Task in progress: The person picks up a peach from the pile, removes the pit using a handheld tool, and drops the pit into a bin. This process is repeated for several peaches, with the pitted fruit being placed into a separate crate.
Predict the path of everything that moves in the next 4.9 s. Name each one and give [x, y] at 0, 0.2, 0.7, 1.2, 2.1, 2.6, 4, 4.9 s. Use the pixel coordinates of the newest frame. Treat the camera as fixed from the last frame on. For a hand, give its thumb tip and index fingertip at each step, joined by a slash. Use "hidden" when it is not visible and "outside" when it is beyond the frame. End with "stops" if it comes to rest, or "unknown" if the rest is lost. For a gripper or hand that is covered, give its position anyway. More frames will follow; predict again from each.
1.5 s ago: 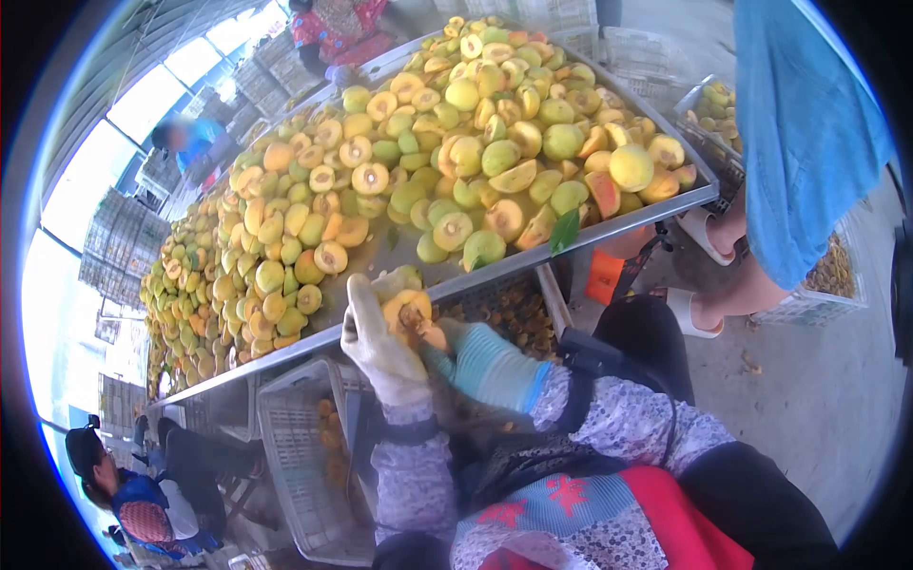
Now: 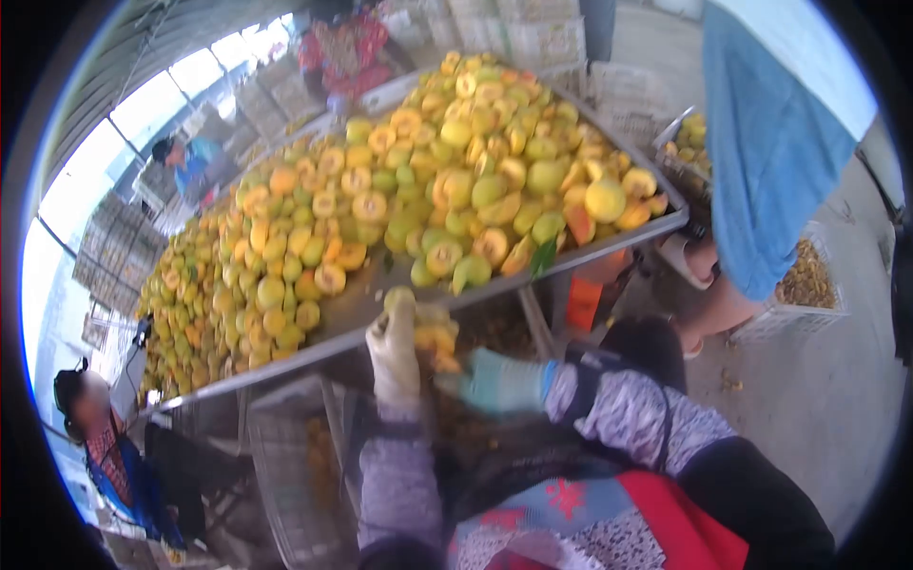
pitting tool: [445, 362] [434, 358] [437, 336] [423, 332] [415, 355] [438, 375] [461, 280] [422, 321]
yellow peach half: [434, 338] [418, 336] [396, 326] [400, 326] [405, 334] [385, 337] hidden hidden
yellow peach half: hidden hidden hidden hidden hidden hidden [436, 303] [400, 307]
left hand: [403, 297]/[436, 319] [379, 292]/[412, 306] [351, 302]/[380, 296] [354, 302]/[384, 294] [359, 294]/[395, 303] [325, 313]/[353, 301] [437, 316]/[428, 252] [357, 284]/[405, 274]
right hand: [439, 381]/[452, 397] [429, 376]/[437, 395] [442, 349]/[451, 337] [424, 346]/[434, 324] [409, 369]/[421, 400] [445, 377]/[461, 376] [446, 298]/[438, 304] [423, 333]/[435, 319]

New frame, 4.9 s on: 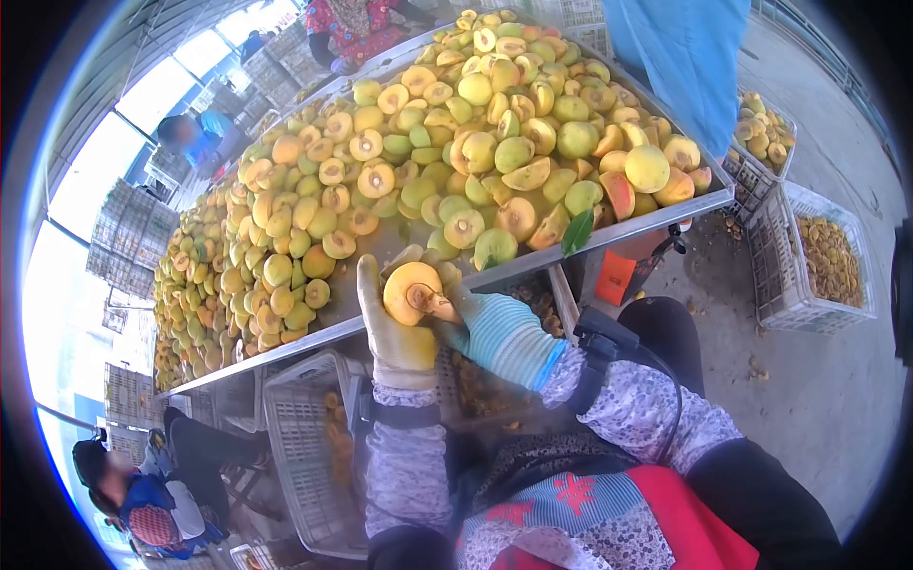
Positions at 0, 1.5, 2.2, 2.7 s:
pitting tool: [438, 306] [468, 351] [458, 378] [478, 339]
yellow peach half: [412, 292] [400, 308] [366, 353] hidden
left hand: [362, 267]/[418, 253] [348, 282]/[384, 271] [309, 321]/[346, 316] [382, 200]/[370, 199]
right hand: [439, 321]/[454, 304] [470, 376]/[488, 373] [470, 397]/[487, 397] [487, 351]/[495, 328]

